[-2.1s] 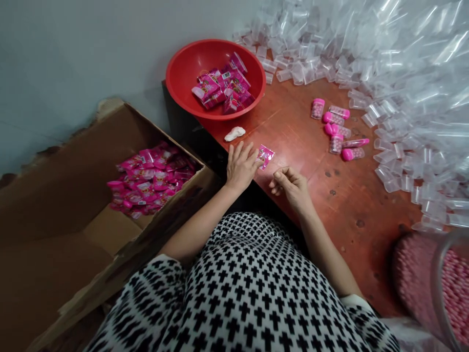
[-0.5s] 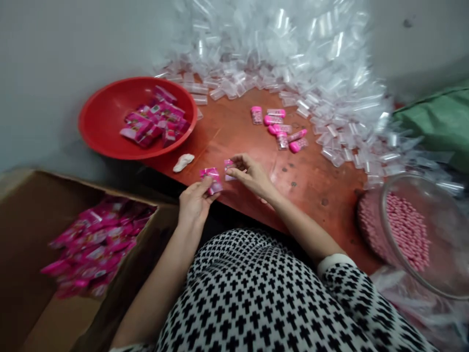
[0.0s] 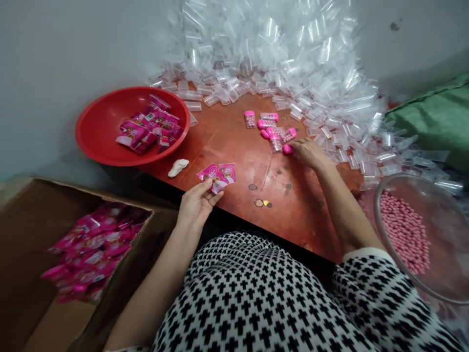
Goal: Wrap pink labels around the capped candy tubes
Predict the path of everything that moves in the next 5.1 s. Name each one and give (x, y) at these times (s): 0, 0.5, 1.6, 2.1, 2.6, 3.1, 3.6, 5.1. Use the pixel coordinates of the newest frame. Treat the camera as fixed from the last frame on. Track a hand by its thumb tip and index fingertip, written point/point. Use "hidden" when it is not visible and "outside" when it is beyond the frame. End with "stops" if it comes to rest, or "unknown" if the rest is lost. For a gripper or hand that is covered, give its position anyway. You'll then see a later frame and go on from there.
pink printed label sleeve: (213, 178) (217, 177) (228, 174) (233, 188) (211, 174) (216, 170) (223, 176) (203, 195)
pink-capped candy tube: (291, 149) (248, 185) (237, 191) (236, 210) (222, 197) (227, 190) (227, 194) (207, 205)
left hand: (212, 180)/(211, 179) (214, 173)/(216, 177) (237, 183)/(237, 190) (245, 197)/(243, 206) (221, 180)/(222, 190) (228, 180)/(228, 185) (228, 187)/(232, 192) (211, 204)/(213, 215)
right hand: (295, 154)/(290, 149) (246, 189)/(253, 190) (229, 194)/(236, 195) (229, 176)/(237, 178) (231, 191)/(235, 187) (230, 199)/(237, 195) (230, 201)/(239, 195) (208, 212)/(227, 199)

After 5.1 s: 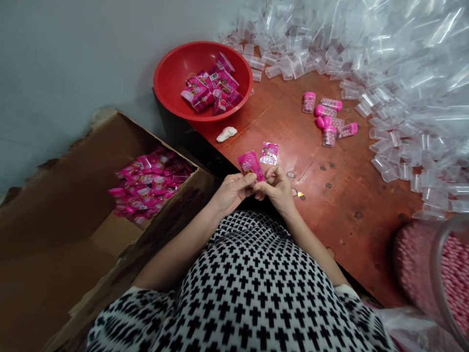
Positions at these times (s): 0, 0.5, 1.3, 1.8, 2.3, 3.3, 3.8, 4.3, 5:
pink printed label sleeve: (251, 165) (218, 165) hidden hidden hidden hidden hidden hidden hidden
pink printed label sleeve: (270, 154) (270, 154) (270, 154) (273, 155) (276, 161) (291, 170) (287, 178) (284, 179) (280, 164)
pink-capped candy tube: (256, 175) (223, 174) hidden hidden hidden hidden hidden hidden hidden
left hand: (259, 175)/(255, 187) (229, 173)/(229, 188) (264, 165)/(261, 152) (271, 161)/(273, 155) (278, 161)/(273, 165) (288, 174)/(285, 179) (284, 183)/(286, 187) (284, 184)/(286, 189) (280, 166)/(278, 173)
right hand: (252, 183)/(268, 177) (222, 180)/(237, 174) (271, 162)/(277, 168) (276, 147)/(283, 145) (302, 136)/(306, 137) (294, 171)/(283, 165) (289, 168)/(276, 167) (281, 172)/(280, 168) (284, 174)/(289, 166)

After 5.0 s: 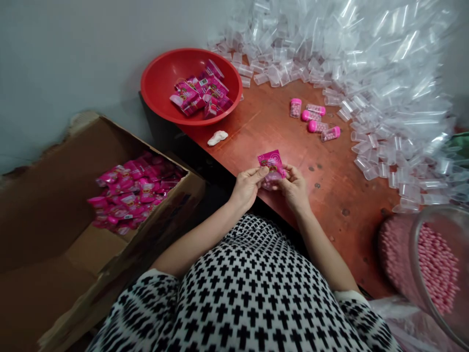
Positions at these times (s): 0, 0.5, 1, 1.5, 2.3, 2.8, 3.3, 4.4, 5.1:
pink printed label sleeve: (271, 166) (262, 160) (258, 157) (264, 157) (273, 168) (272, 170) (260, 163) (272, 154) (271, 155)
pink-capped candy tube: hidden (281, 178) (283, 173) (277, 177) (284, 176) (288, 175) (291, 173) (279, 173) (279, 173)
left hand: (271, 168)/(270, 175) (261, 160)/(259, 165) (258, 157)/(258, 162) (264, 157)/(263, 165) (278, 175)/(273, 179) (274, 168)/(270, 174) (258, 160)/(259, 162) (279, 159)/(273, 170) (283, 162)/(274, 173)
right hand: (276, 175)/(280, 168) (283, 171)/(291, 167) (281, 176)/(286, 178) (277, 178)/(283, 180) (279, 161)/(282, 162) (282, 158)/(286, 159) (286, 178)/(289, 181) (275, 175)/(275, 180) (271, 176)/(274, 180)

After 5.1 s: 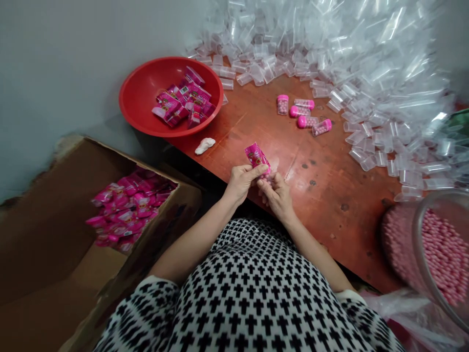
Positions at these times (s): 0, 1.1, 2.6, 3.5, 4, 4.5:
pink printed label sleeve: (257, 158) (260, 163) (269, 159) (268, 164) stops
left hand: (270, 166)/(264, 177) (270, 175)/(266, 185) (262, 175)/(265, 172) (265, 176)/(269, 177) (262, 177)/(263, 182) (260, 175)/(261, 181)
right hand: (260, 180)/(265, 183) (263, 184)/(267, 187) (271, 181)/(267, 185) (274, 181)/(268, 190) (273, 185)/(266, 193) (269, 181)/(266, 187)

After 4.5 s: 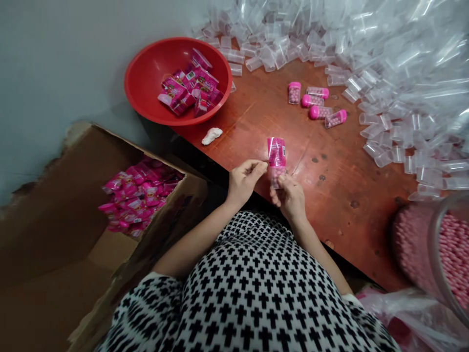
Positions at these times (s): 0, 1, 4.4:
pink printed label sleeve: (276, 154) (268, 159) hidden
left hand: (269, 167)/(270, 174) (277, 170)/(273, 176) (95, 214)/(67, 205)
right hand: (278, 174)/(274, 179) (270, 181)/(269, 186) (164, 84)/(167, 81)

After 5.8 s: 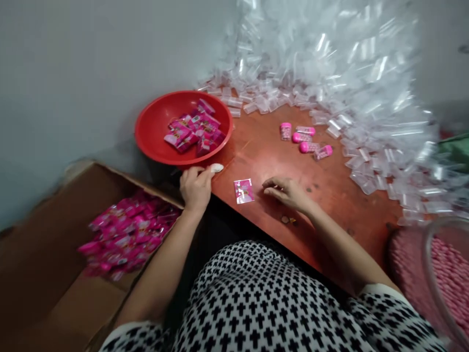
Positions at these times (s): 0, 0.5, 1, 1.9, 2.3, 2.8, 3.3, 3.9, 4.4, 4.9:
pink-capped candy tube: (286, 131) (286, 131) (279, 178) (279, 181) (279, 181) (280, 182) (278, 183) (255, 212) (258, 208) (262, 206)
pink-capped candy tube: (305, 130) (301, 146) (297, 164) (295, 172) stops
pink printed label sleeve: (244, 191) (244, 191) (246, 191) (251, 193) (255, 205) (247, 205) (240, 192) (243, 189) (248, 182) (253, 183)
left hand: (212, 171)/(211, 169) (230, 187)/(230, 173) (243, 198)/(241, 186) (246, 199)/(244, 190) (256, 208)/(257, 211) (251, 204)/(248, 208) (237, 189)/(238, 192) (241, 186)/(245, 190) (250, 184)/(250, 190) (259, 189)/(257, 198)
right hand: (266, 190)/(263, 190) (289, 136)/(292, 120) (286, 188)/(278, 170) (254, 189)/(258, 179) (254, 200)/(256, 191) (281, 178)/(288, 176) (279, 188)/(280, 189) (256, 212)/(256, 213) (259, 208)/(258, 210) (263, 206)/(260, 208)

